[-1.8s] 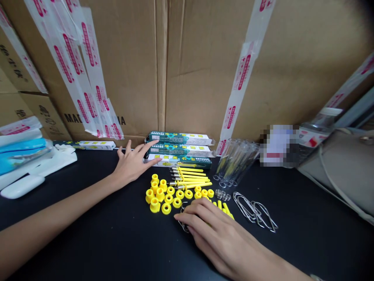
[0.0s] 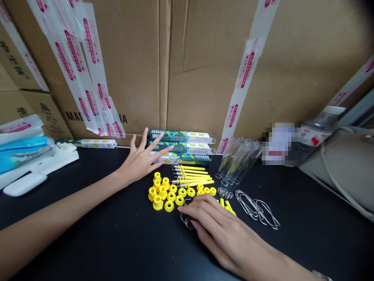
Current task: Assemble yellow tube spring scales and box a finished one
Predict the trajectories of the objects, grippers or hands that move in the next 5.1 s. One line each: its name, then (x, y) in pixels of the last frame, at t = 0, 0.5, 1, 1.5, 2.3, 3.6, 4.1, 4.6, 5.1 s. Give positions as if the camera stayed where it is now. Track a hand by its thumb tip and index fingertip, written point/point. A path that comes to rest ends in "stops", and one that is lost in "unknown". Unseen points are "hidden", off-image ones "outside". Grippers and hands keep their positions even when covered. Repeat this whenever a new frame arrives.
left hand: (163, 161)/(173, 147) (162, 161)/(174, 149) (146, 179)/(142, 203) outside (210, 279)/(179, 272) (207, 261)/(202, 251) (208, 260)/(211, 249) (205, 247)/(196, 247) (206, 244)/(193, 251)
right hand: (196, 224)/(178, 213) (200, 232)/(181, 229) (202, 247)/(196, 256) (196, 259)/(216, 269) (200, 254)/(206, 249) (199, 240)/(213, 256) (201, 239)/(220, 258) (204, 236)/(217, 250) (220, 181)/(211, 182)

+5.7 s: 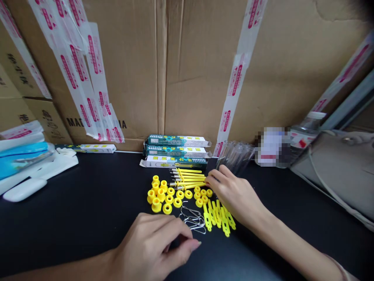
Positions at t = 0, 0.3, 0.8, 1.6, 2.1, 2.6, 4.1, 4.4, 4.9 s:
yellow plunger rod with metal spring: (191, 184) (191, 181) (184, 197) (172, 201) (159, 192) (164, 195) (173, 200) stops
yellow ring cap: (188, 194) (188, 194) (188, 194) (188, 194) (188, 194) (190, 195) (190, 217) (187, 210) (187, 215)
left hand: (199, 237)/(187, 247) (194, 229)/(184, 249) (191, 227)/(187, 232) (179, 207)/(182, 227) (169, 194)/(172, 210) (174, 198)/(178, 215) (191, 216)/(195, 220) (190, 216)/(191, 210) (192, 221)/(192, 213)
right hand: (211, 182)/(210, 186) (213, 177)/(213, 184) (191, 220)/(186, 224) (203, 199)/(198, 199) (196, 199)/(188, 191) (191, 196)/(187, 192) (190, 214)/(196, 214) (188, 215)/(193, 222) (187, 223)/(193, 220)

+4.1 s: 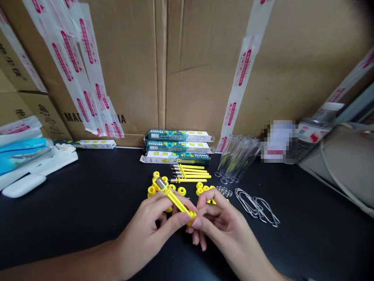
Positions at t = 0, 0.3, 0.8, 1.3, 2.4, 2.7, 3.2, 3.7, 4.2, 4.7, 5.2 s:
yellow plunger rod with metal spring: (174, 198) (172, 197) (172, 200) (167, 203) (176, 201) (178, 198) (165, 182) (167, 184) (166, 186) (173, 200) (171, 196)
yellow ring cap: (192, 218) (188, 210) (188, 215) (187, 216) (189, 218) (183, 207) (178, 205) (179, 206) (176, 202) (178, 212) (176, 206)
metal S-hook: hidden hidden hidden hidden hidden hidden hidden hidden (195, 222) (195, 218) (199, 209)
left hand: (193, 215)/(197, 218) (192, 214)/(193, 208) (193, 220)/(194, 211) (196, 226)/(195, 213) (197, 226)/(195, 211) (191, 210)/(191, 200) (184, 189)/(181, 193) (182, 193)/(183, 195) (188, 202)/(183, 190) (191, 218)/(190, 214) (187, 209)/(188, 207)
right hand: (191, 213)/(198, 212) (190, 215)/(195, 221) (188, 222)/(195, 219) (190, 225)/(187, 227) (188, 231)/(204, 257) (185, 234)/(196, 255) (204, 210)/(202, 217) (199, 228)/(195, 225) (200, 226)/(203, 235) (203, 225)/(199, 234) (203, 209)/(200, 217)

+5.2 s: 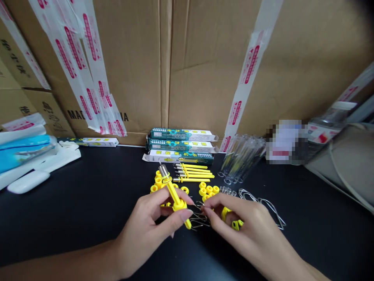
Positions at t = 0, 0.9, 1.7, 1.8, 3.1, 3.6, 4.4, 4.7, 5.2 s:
yellow plunger rod with metal spring: (175, 196) (173, 195) (171, 194) (173, 197) (171, 194) (169, 193) (173, 193) (180, 199) (182, 199)
metal S-hook: (202, 209) (197, 229) (193, 225) (194, 228) (192, 225) (196, 224) (191, 224) (189, 231) (188, 232)
left hand: (191, 210)/(191, 207) (192, 204)/(182, 198) (192, 204)/(176, 196) (194, 208)/(177, 198) (192, 204)/(176, 203) (195, 206)/(176, 196) (193, 200)/(180, 201) (197, 213)/(184, 208) (197, 211)/(189, 213)
right hand: (206, 209)/(204, 217) (198, 230)/(194, 236) (206, 229)/(187, 228) (206, 227)/(186, 231) (203, 228)/(193, 228) (191, 234)/(189, 234) (200, 229)/(193, 222) (205, 237)/(194, 236) (200, 235)/(193, 244)

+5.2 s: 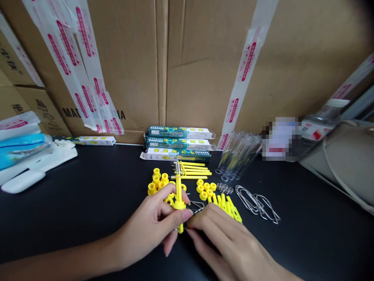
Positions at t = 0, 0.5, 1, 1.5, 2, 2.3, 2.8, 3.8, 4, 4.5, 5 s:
yellow plunger rod with metal spring: (179, 196) (177, 195) (179, 200) (182, 198) (181, 201) (180, 200) (179, 197) (173, 195) (171, 193) (168, 196) (165, 190)
yellow ring cap: (179, 205) (177, 204) (180, 211) (182, 206) (181, 209) (180, 208) (179, 206) (178, 209) (178, 208) (175, 206) (170, 196)
metal S-hook: (185, 228) (185, 226) (185, 233) (188, 229) (188, 232) (184, 232) (176, 231) (176, 238) (177, 233) (183, 229) (184, 236)
left hand: (194, 206)/(186, 209) (191, 204)/(184, 208) (197, 210)/(184, 214) (200, 206)/(186, 208) (200, 209)/(186, 211) (198, 208)/(185, 211) (196, 205)/(185, 205) (195, 218)/(182, 207) (194, 216)/(183, 207) (193, 209)/(178, 203) (187, 194)/(177, 187)
right hand: (197, 230)/(190, 239) (201, 232)/(188, 235) (201, 238)/(186, 233) (201, 239)/(196, 247) (199, 243)/(198, 254) (199, 239)/(199, 249) (191, 229)/(189, 244) (169, 254)/(174, 247) (172, 243)/(177, 243) (174, 223)/(183, 243) (177, 226)/(177, 248)

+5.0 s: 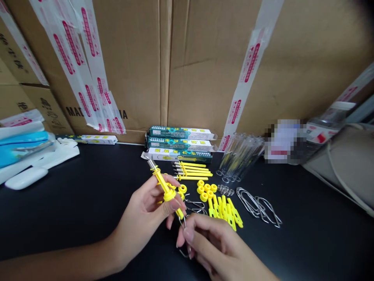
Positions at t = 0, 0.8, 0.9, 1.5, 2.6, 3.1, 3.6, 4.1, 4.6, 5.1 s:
yellow plunger rod with metal spring: (166, 190) (173, 199) (173, 200) (162, 208) (172, 225) (170, 224) (172, 225) (173, 216) (172, 215) (179, 214)
yellow ring cap: (170, 196) (176, 218) (178, 229) (154, 234) (153, 251) (153, 248) (153, 249) hidden hidden hidden
metal S-hook: (184, 237) (182, 254) (183, 256) (140, 256) hidden (134, 265) (136, 266) (130, 269) (123, 273) hidden
flat yellow hanger tab: (235, 212) (235, 212) (235, 212) (235, 212) (235, 212) (235, 212) (235, 212) (235, 213) (234, 199) (206, 200)
left hand: (188, 194)/(177, 187) (187, 195)/(189, 194) (183, 188)/(187, 194) (174, 183)/(180, 187) (189, 200)/(192, 203) (188, 201)/(189, 204) (188, 201)/(189, 211) (189, 201)/(186, 209) (194, 207)/(185, 210) (197, 208)/(195, 217)
right hand: (177, 227)/(177, 249) (165, 262)/(181, 254) (165, 260)/(177, 258) outside unknown

